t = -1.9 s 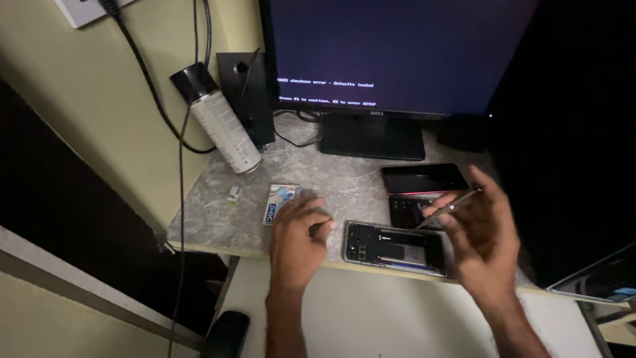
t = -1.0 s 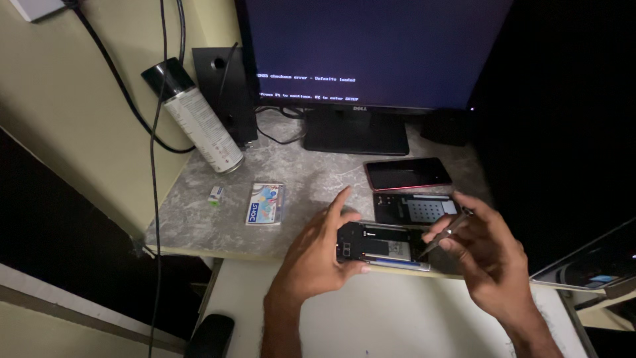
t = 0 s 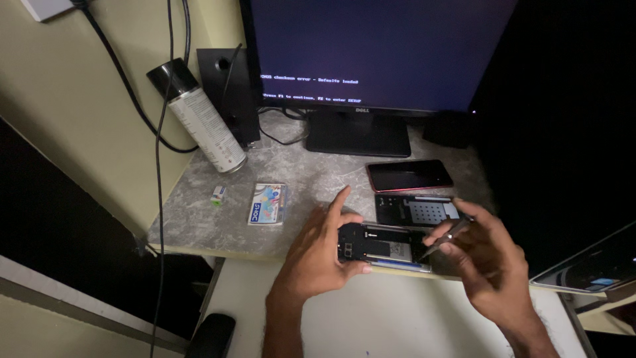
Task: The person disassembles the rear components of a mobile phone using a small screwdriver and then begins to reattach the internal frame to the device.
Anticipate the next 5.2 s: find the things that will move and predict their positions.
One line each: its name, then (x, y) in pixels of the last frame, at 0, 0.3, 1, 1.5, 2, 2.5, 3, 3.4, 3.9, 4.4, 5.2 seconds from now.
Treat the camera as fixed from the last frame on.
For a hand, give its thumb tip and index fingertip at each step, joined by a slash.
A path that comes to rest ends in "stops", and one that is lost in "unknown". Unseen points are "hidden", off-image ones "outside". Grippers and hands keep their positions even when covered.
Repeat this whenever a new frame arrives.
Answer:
small metal screwdriver: (443, 239) (441, 239) (431, 238) (435, 235) (438, 237) (440, 239) (437, 243) (438, 238) (444, 232) (485, 215) (448, 229)
left hand: (372, 273)/(342, 186) (370, 272)/(340, 184) (371, 273)/(341, 184) (370, 271)/(341, 185) (406, 280)/(399, 201) (418, 274)/(422, 196) (419, 272)/(411, 194) (422, 270)/(406, 184) (425, 271)/(414, 186) (421, 251)/(438, 233) (328, 225)/(323, 176)
right hand: (446, 249)/(456, 200) (435, 254)/(441, 211) (433, 252)/(426, 210) (436, 246)/(435, 204) (433, 255)/(439, 210) (438, 247)/(447, 209) (444, 249)/(445, 210) (437, 249)/(444, 207) (448, 249)/(461, 191) (477, 224)/(521, 182) (450, 242)/(466, 190)

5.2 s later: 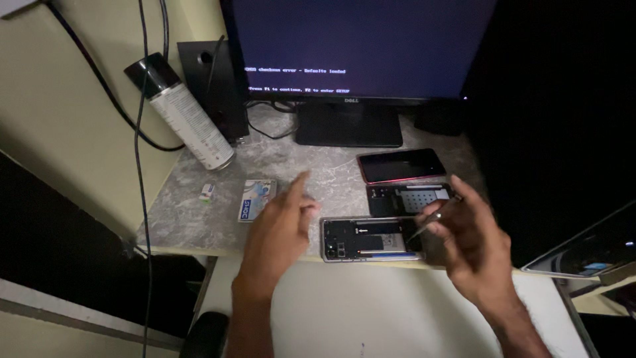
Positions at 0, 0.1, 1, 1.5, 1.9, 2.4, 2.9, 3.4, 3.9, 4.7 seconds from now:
small metal screwdriver: (434, 217) (430, 220) (423, 220) (426, 219) (424, 216) (425, 214) (433, 208) (446, 209) (442, 215) (442, 217)
left hand: (315, 218)/(308, 169) (338, 245)/(323, 175) (338, 270)/(315, 181) (340, 273)/(315, 183) (342, 272)/(313, 181) (343, 270)/(312, 180) (340, 271)/(310, 179) (343, 271)/(313, 178) (343, 272)/(312, 178) (342, 272)/(308, 177)
right hand: (438, 230)/(452, 177) (426, 234)/(439, 185) (427, 227)/(427, 188) (425, 227)/(430, 190) (422, 230)/(427, 183) (420, 232)/(429, 186) (434, 223)/(448, 168) (445, 225)/(456, 170) (444, 226)/(451, 178) (441, 234)/(450, 184)

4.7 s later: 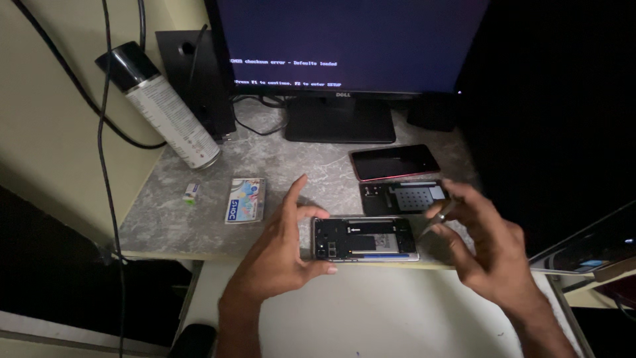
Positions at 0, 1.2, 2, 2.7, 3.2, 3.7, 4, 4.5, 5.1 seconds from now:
small metal screwdriver: (439, 217) (441, 210) (437, 212) (439, 211) (441, 209) (439, 208) (442, 208) (449, 203) (403, 202)
left hand: (335, 275)/(299, 175) (333, 273)/(295, 177) (338, 269)/(299, 175) (337, 271)/(298, 176) (337, 271)/(298, 176) (335, 271)/(298, 176) (334, 272)/(296, 176) (341, 272)/(307, 177) (339, 223)/(330, 185)
right hand: (438, 234)/(448, 182) (425, 228)/(441, 179) (438, 222)/(435, 180) (441, 220)/(441, 179) (437, 223)/(444, 177) (431, 226)/(441, 175) (440, 226)/(449, 169) (449, 212)/(476, 169) (403, 208)/(427, 176)

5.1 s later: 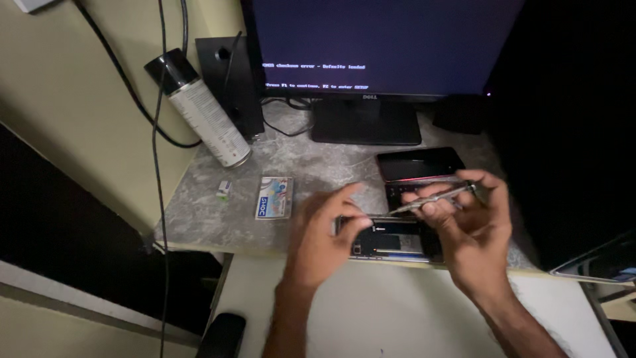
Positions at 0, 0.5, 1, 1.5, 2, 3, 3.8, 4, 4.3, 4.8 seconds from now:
small metal screwdriver: (430, 199) (483, 199) (483, 224) (480, 226) (469, 225) (467, 222) stops
left hand: (365, 218)/(357, 181) (298, 211)/(307, 180) (359, 267)/(331, 173) (357, 264)/(329, 174) (358, 265)/(329, 174) (359, 263)/(330, 173) (356, 264)/(329, 173) stops
right hand: (430, 205)/(456, 174) (479, 206)/(515, 174) (480, 236)/(502, 185) (479, 236)/(497, 187) (466, 239)/(465, 196) (462, 240)/(468, 194) (459, 232)/(467, 188) (456, 235)/(468, 190) (463, 232)/(466, 188) (466, 231)/(471, 181)

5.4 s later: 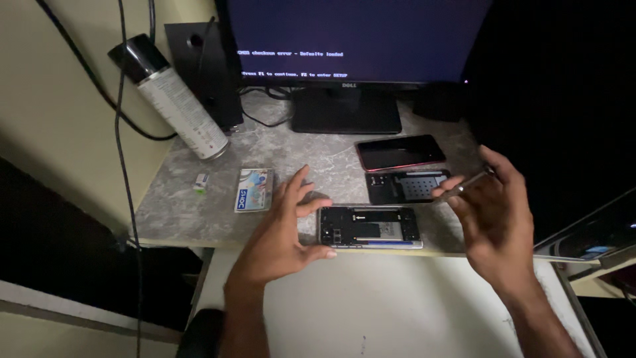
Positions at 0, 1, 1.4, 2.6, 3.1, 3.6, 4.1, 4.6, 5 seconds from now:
small metal screwdriver: (462, 187) (446, 183) (444, 183) (427, 183) (427, 177) stops
right hand: (453, 203)/(480, 151) (445, 197)/(461, 147) (447, 202)/(458, 147) (417, 189)/(422, 151) (420, 189)/(423, 146) (423, 188)/(428, 145) (422, 186)/(426, 141) (425, 184)/(428, 140) (417, 186)/(428, 139)

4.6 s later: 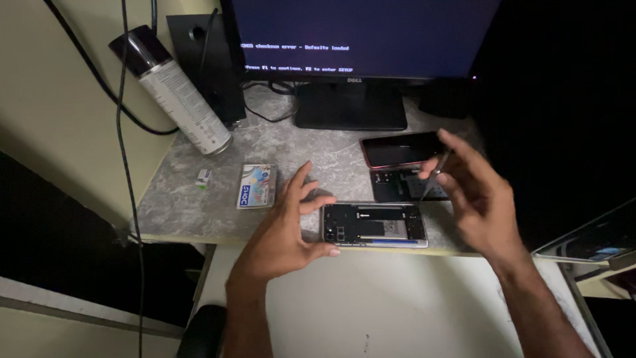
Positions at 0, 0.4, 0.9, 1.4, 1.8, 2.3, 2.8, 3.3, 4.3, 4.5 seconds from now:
small metal screwdriver: (435, 174) (436, 172) (442, 169) (429, 176) (420, 179) (421, 177) (422, 176) (421, 178) (448, 182) (452, 178)
right hand: (434, 180)/(438, 135) (426, 182)/(438, 134) (440, 187)/(455, 127) (430, 194)/(440, 134) (406, 193)/(419, 150) (406, 193)/(421, 143) (410, 186)/(426, 143) (410, 187)/(423, 142) (448, 196)/(459, 141) (449, 192)/(471, 140)

